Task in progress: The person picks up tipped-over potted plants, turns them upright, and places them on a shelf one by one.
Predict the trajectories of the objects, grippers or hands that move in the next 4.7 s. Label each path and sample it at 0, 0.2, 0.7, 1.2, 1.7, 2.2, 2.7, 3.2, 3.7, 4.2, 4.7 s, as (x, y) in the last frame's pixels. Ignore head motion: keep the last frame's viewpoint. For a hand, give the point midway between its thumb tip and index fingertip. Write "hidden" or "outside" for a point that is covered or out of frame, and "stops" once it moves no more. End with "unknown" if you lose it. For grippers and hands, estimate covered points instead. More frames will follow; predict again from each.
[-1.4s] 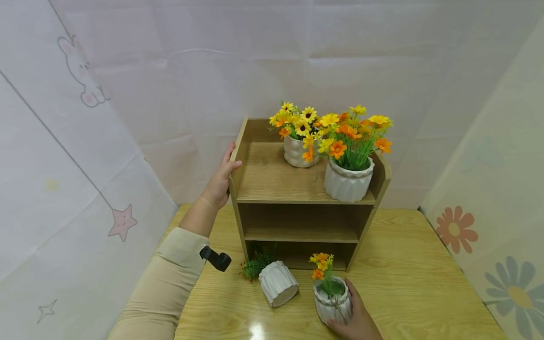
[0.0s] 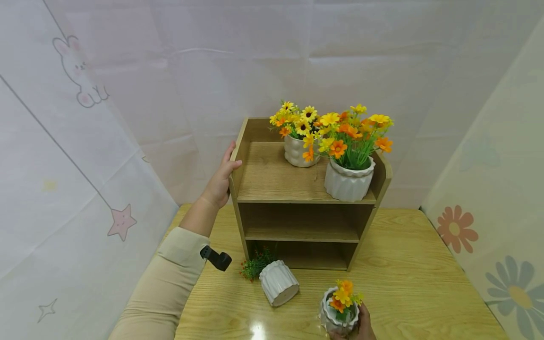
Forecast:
white pot with orange and yellow flowers and twine bow: (341, 310) (341, 310) (338, 305) (330, 286) (324, 262) (317, 240) (310, 222) (303, 199) (300, 182) (299, 173) (299, 169)
right hand: (350, 317) (348, 316) (347, 313) (341, 293) (333, 267) (326, 245) (320, 228) (313, 208) (310, 188) (309, 180) (309, 175)

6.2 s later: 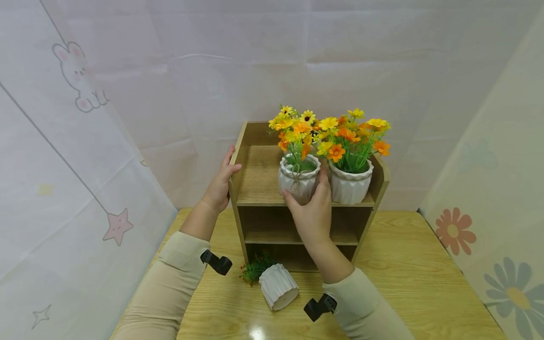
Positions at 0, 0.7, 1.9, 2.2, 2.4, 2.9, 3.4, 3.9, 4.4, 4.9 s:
right hand: (309, 176) (310, 191) (286, 243) (283, 251) (283, 256) (280, 268) (278, 273) (277, 278) (279, 278) (277, 286)

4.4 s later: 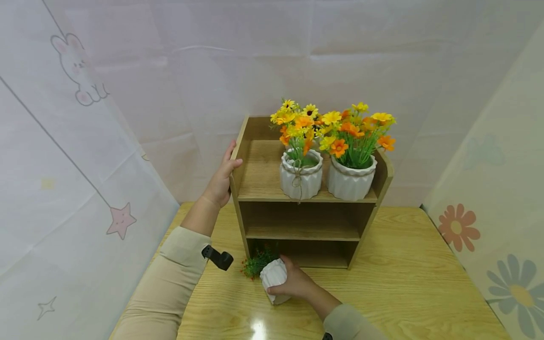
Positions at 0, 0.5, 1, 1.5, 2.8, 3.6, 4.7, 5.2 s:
white pot with green grass and small red-orange flowers: (270, 273) (268, 278) (271, 285) (277, 288) (290, 301) (295, 308) stops
right hand: (280, 274) (278, 282) (282, 288) (288, 294) (302, 304) (307, 310) (309, 307) (303, 307)

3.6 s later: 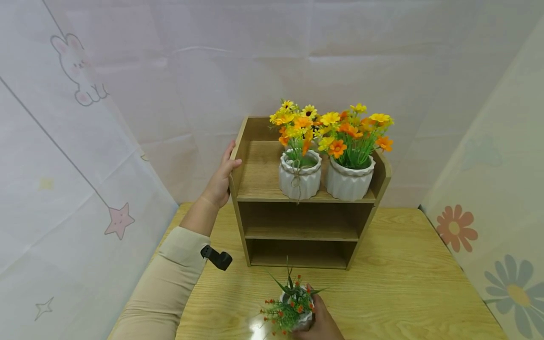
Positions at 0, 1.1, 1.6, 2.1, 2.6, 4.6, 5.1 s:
white pot with green grass and small red-orange flowers: (294, 308) (294, 308) (290, 307) (286, 287) (282, 263) (257, 185) (256, 178)
right hand: (305, 310) (308, 306) (302, 307) (299, 293) (293, 274) (265, 194) (267, 187)

